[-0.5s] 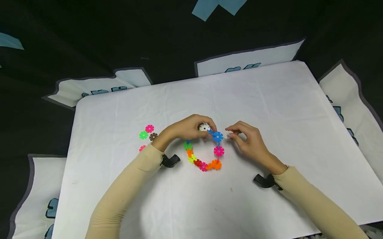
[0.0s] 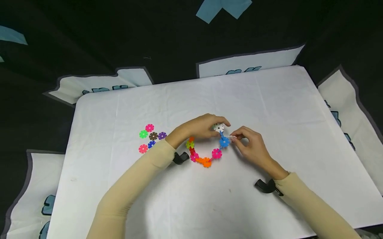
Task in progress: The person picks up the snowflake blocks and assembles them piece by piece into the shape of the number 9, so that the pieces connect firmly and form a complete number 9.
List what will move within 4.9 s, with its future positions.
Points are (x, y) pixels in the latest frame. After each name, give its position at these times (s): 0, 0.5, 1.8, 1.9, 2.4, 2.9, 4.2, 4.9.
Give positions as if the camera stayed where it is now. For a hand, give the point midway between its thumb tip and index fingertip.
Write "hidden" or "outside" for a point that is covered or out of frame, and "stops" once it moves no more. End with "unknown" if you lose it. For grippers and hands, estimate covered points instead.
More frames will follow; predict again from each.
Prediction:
multicolored ring of snowflake blocks: (208, 144) (205, 149) (210, 141) (211, 141) (215, 142) (215, 142) (212, 140) (213, 143)
left hand: (219, 132) (218, 136) (208, 126) (208, 126) (206, 127) (202, 126) (207, 126) (210, 132)
right hand: (226, 138) (228, 143) (216, 139) (217, 138) (218, 134) (218, 134) (216, 136) (217, 138)

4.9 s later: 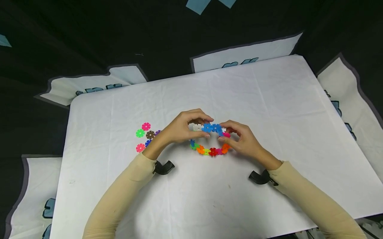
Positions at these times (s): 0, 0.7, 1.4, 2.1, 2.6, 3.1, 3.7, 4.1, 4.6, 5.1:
multicolored ring of snowflake blocks: (209, 140) (209, 142) (208, 141) (201, 141) (202, 141) (202, 141) (202, 145) (200, 143) stops
white snowflake block: (224, 130) (223, 133) (219, 134) (224, 128) (221, 133) (223, 134) (229, 137) (230, 134) (231, 131) (231, 131)
left hand: (206, 129) (203, 134) (196, 132) (202, 122) (200, 123) (207, 129) (210, 138) (211, 139) (209, 136) (201, 126)
right hand: (213, 134) (214, 139) (209, 139) (216, 130) (212, 135) (214, 138) (218, 138) (214, 144) (215, 147) (211, 143)

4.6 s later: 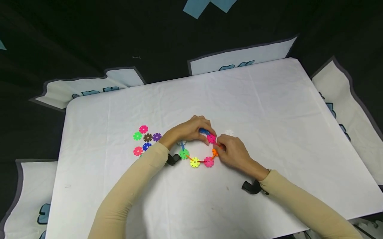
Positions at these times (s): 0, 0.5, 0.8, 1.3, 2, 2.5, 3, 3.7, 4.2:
multicolored ring of snowflake blocks: (199, 145) (197, 146) (198, 148) (200, 151) (198, 149) (200, 151) (195, 147) (199, 152) (201, 154)
left hand: (207, 138) (199, 128) (202, 132) (204, 134) (203, 133) (205, 136) (205, 135) (207, 139) (208, 142)
right hand: (213, 149) (209, 145) (209, 142) (210, 142) (209, 142) (210, 143) (208, 140) (210, 145) (211, 147)

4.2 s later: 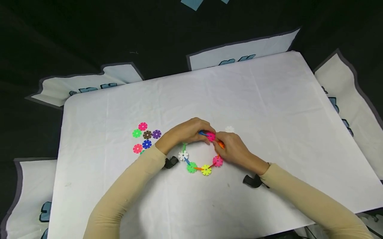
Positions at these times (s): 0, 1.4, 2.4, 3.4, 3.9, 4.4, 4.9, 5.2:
multicolored ring of snowflake blocks: (201, 151) (204, 151) (203, 156) (198, 148) (198, 147) (193, 135) stops
white snowflake block: (230, 129) (230, 129) (230, 129) (230, 130) (230, 138) (218, 143) stops
left hand: (208, 139) (204, 133) (204, 139) (205, 131) (209, 144) (207, 141) stops
right hand: (211, 144) (209, 145) (208, 143) (224, 130) (223, 139) (215, 143) stops

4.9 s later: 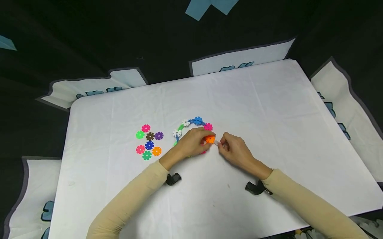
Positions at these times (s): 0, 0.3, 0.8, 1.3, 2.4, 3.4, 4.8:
multicolored ring of snowflake blocks: (194, 137) (194, 137) (194, 136) (192, 136) (198, 133) (196, 124) (186, 125)
white snowflake block: (217, 143) (216, 144) (214, 145) (211, 146) (219, 139) (211, 129) (205, 134)
purple snowflake block: (159, 135) (159, 135) (159, 135) (159, 135) (157, 136) hidden (224, 138)
dark blue snowflake block: (149, 145) (149, 145) (149, 145) (149, 145) (147, 145) (212, 142) (212, 142)
brown snowflake block: (150, 136) (150, 136) (150, 136) (150, 136) (149, 136) hidden (218, 130)
hot pink snowflake block: (146, 128) (146, 128) (146, 128) (146, 128) (145, 128) hidden (209, 117)
light green snowflake block: (140, 135) (140, 135) (140, 135) (140, 135) (140, 135) hidden (209, 126)
teal green snowflake block: (147, 155) (147, 155) (147, 155) (147, 155) (146, 155) (207, 151) (207, 151)
orange snowflake block: (157, 151) (157, 151) (157, 151) (157, 151) (155, 152) (217, 155) (217, 155)
left hand: (208, 140) (208, 140) (207, 143) (205, 142) (130, 124) (181, 123) (200, 132)
right hand: (216, 145) (215, 145) (212, 149) (210, 149) (215, 142) (208, 132) (220, 139)

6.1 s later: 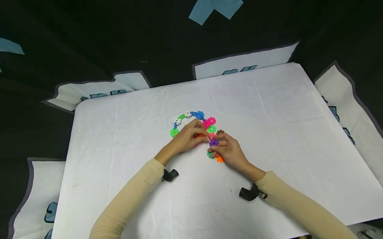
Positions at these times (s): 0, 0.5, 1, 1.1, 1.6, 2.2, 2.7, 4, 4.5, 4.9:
multicolored ring of snowflake blocks: (190, 129) (191, 129) (192, 129) (191, 127) (189, 125) stops
purple snowflake block: (214, 143) (213, 144) (211, 146) (210, 144) (207, 143) (207, 143) (208, 143) (205, 143) (207, 139) (206, 139)
dark blue snowflake block: (214, 146) (214, 146) (214, 146) (214, 146) (214, 146) (217, 145) (215, 147) (207, 150) (210, 144) (211, 145)
brown snowflake block: (220, 132) (220, 132) (220, 132) (220, 132) (220, 132) (220, 132) (220, 132) (221, 133) (222, 136) (221, 148)
right hand: (207, 143) (206, 145) (204, 147) (203, 146) (214, 150) (213, 146) (212, 149) (213, 136) (217, 138) (216, 149)

